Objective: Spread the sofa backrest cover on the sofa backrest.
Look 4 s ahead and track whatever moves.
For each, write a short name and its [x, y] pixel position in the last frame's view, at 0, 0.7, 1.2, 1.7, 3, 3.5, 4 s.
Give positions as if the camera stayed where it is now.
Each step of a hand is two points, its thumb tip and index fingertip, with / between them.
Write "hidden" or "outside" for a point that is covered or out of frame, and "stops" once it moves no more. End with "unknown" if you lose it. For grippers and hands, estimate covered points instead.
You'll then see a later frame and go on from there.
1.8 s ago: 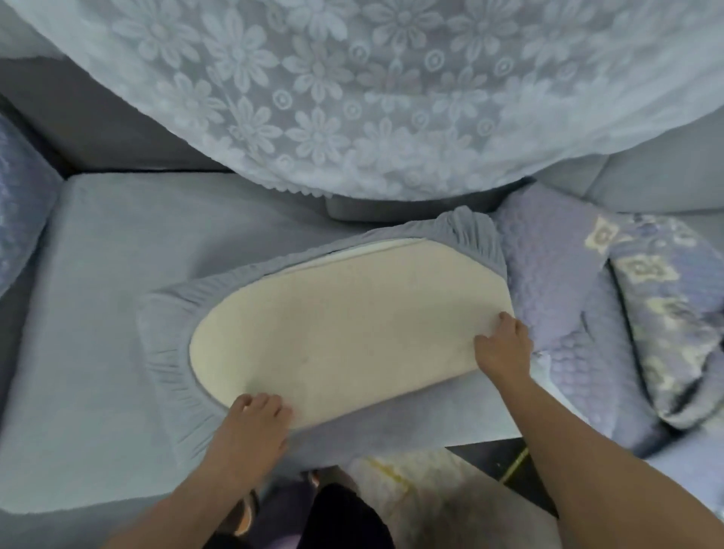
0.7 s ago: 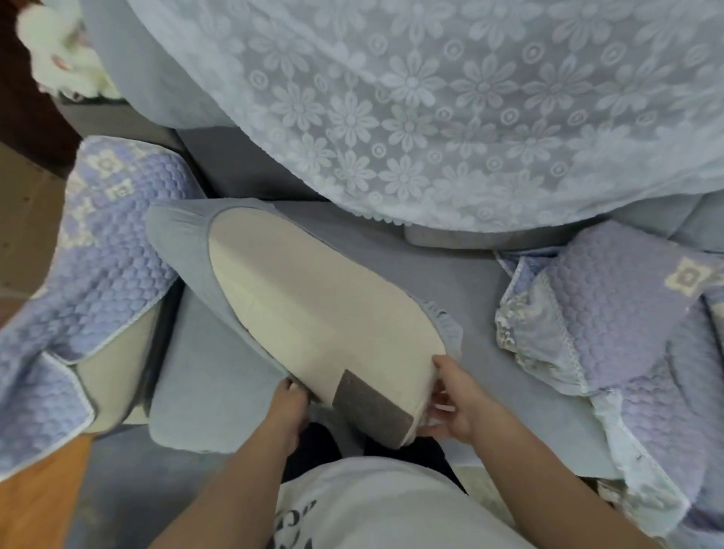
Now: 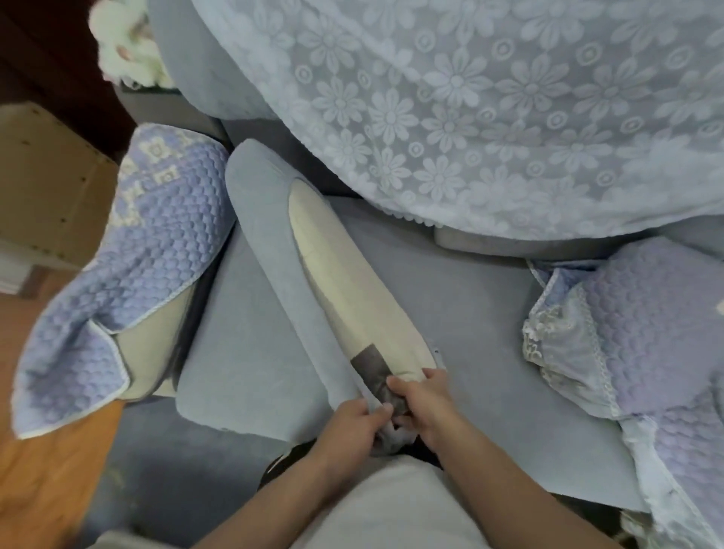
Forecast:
grey cushion with beige back: [328, 289] [346, 297] [311, 310] [275, 284] [310, 256] [316, 257] [327, 241]
left hand: [392, 406]/[388, 432] [390, 363]/[378, 361] [294, 364]/[291, 351] [259, 333]/[253, 330] [360, 296]/[353, 264] [319, 286]/[327, 264] [273, 267]/[280, 250]
right hand: [386, 379]/[413, 373] [447, 338]/[449, 352] [336, 382]/[347, 395] [287, 300]/[285, 310] [382, 316]/[385, 305] [376, 330]/[383, 345] [423, 316]/[458, 309]

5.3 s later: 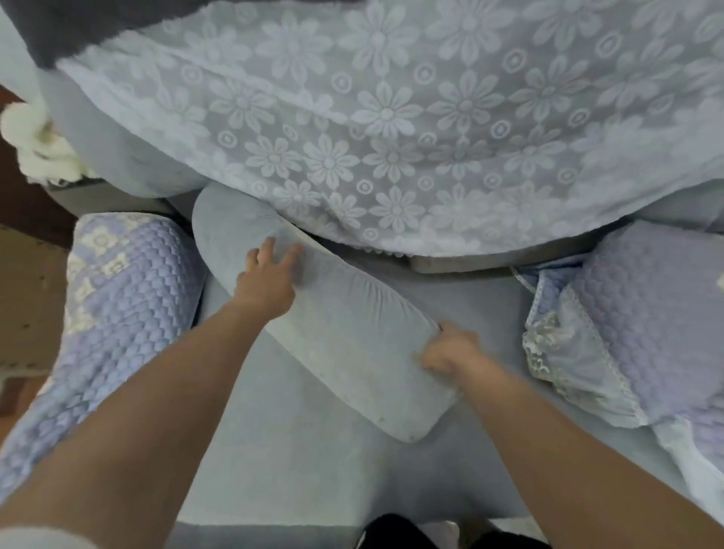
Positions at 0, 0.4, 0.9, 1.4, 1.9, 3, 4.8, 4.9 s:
grey cushion with beige back: [322, 311] [292, 319] [325, 314] outside hidden outside hidden hidden
purple quilted seat cover: [645, 334] [645, 334] [645, 334] [645, 334] [645, 334] [691, 379] hidden [620, 444]
left hand: [281, 285]/[296, 246] [299, 258]/[288, 264] [373, 239]/[365, 262] unknown
right hand: [413, 353]/[440, 331] [395, 396]/[440, 394] [511, 392]/[512, 388] outside unknown

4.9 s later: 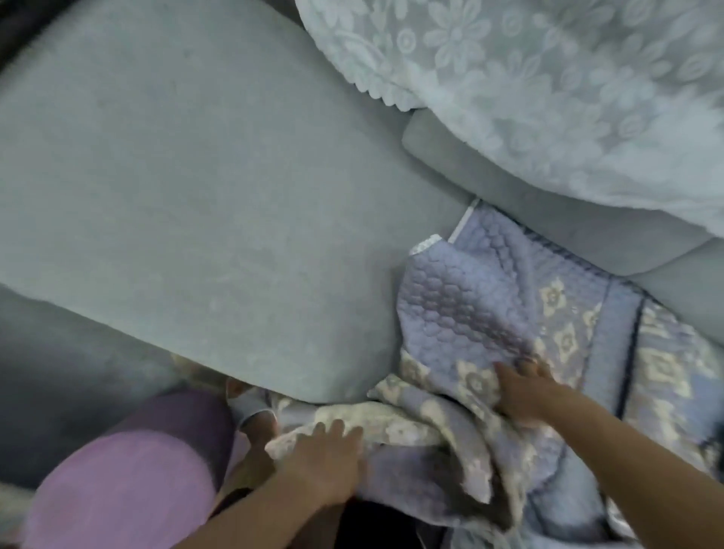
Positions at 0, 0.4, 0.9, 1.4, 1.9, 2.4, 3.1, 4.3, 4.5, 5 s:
purple quilted seat cover: [492, 391] [521, 381] [533, 402] [272, 265] [215, 235] [240, 188] [19, 100] [5, 112] outside [191, 105]
left hand: [363, 463]/[362, 433] [407, 447]/[392, 412] [432, 398]/[442, 407] outside [97, 285]/[67, 288] [140, 228]/[132, 222] outside outside outside [84, 149]/[76, 153]
right hand: [481, 396]/[491, 359] [402, 338]/[394, 306] [489, 309]/[485, 308] [335, 134]/[355, 119] [234, 186]/[238, 158] [220, 113]/[247, 102] [168, 47]/[172, 42] [69, 42]/[96, 2] [72, 57]/[76, 26] [310, 140]/[316, 137]

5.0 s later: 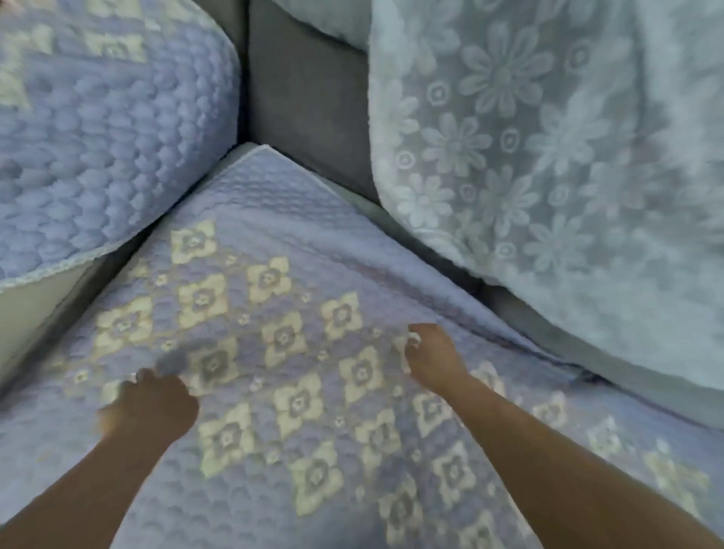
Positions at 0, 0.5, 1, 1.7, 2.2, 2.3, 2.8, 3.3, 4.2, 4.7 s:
purple quilted seat cover: [339, 396] [551, 427] [673, 428] stops
white floral lace backrest cover: [554, 170] [554, 170] [592, 195] outside outside outside [645, 176] [703, 213] outside outside
left hand: [189, 389]/[175, 386] [483, 355]/[461, 340] [558, 262]/[542, 256] outside outside outside [673, 205]/[644, 202] [652, 219]/[642, 215] outside outside
right hand: [412, 346]/[412, 332] [603, 377]/[602, 368] outside outside outside outside outside outside outside unknown

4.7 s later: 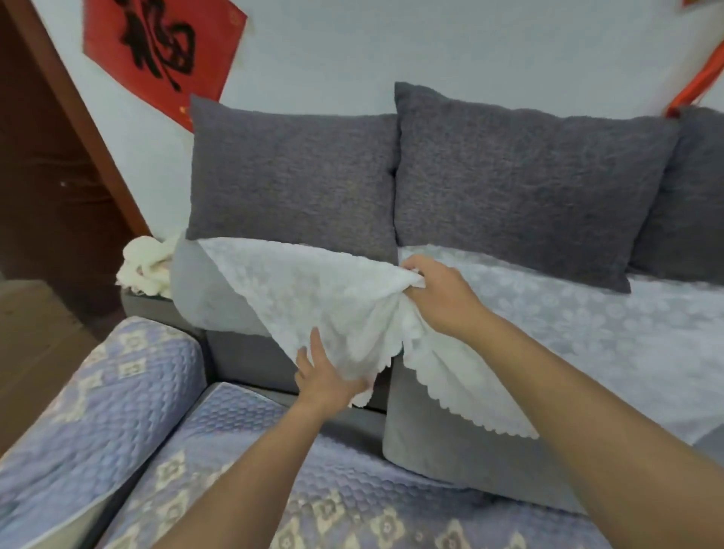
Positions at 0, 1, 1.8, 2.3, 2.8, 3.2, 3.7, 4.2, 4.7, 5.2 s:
white floral lace backrest cover: [464, 328] [407, 233] [491, 316] [511, 320] [529, 285] [513, 286] [531, 298] [515, 271] [529, 262] [539, 292]
left hand: [370, 375]/[314, 332] [371, 172]/[389, 122] [402, 443]/[385, 432] [467, 345]/[452, 330] [485, 286]/[469, 257] [457, 316]/[455, 285] [457, 323]/[456, 289] [471, 255]/[467, 219] [455, 263]/[455, 232] [453, 281]/[448, 262]
right hand: [409, 280]/[400, 283] [474, 218]/[503, 189] [514, 454]/[519, 459] [636, 399]/[644, 401] outside [697, 314]/outside outside outside [687, 254]/[698, 235] outside

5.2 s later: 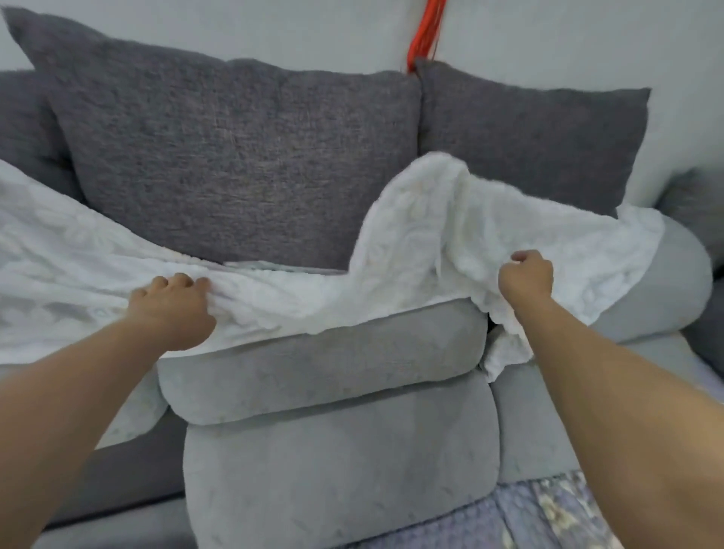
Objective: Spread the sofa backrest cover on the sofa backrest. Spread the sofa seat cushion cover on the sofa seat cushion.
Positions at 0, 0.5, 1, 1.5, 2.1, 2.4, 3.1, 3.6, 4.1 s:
white floral lace backrest cover: [339, 294] [329, 308] [317, 290] [211, 422] hidden hidden hidden hidden hidden
grey cushion with beige back: [339, 464] [339, 464] [339, 464] [339, 464] [341, 480] [336, 487] outside outside outside
left hand: [206, 313]/[201, 285] [233, 325]/[211, 288] [225, 275]/[221, 268] [211, 346]/[205, 303] [221, 471]/[193, 484] [218, 437]/[204, 443] outside unknown
right hand: [512, 269]/[515, 255] [441, 301]/[443, 279] [446, 278]/[451, 260] [444, 297]/[473, 274] [379, 445]/[397, 415] [376, 458]/[396, 414] outside outside outside

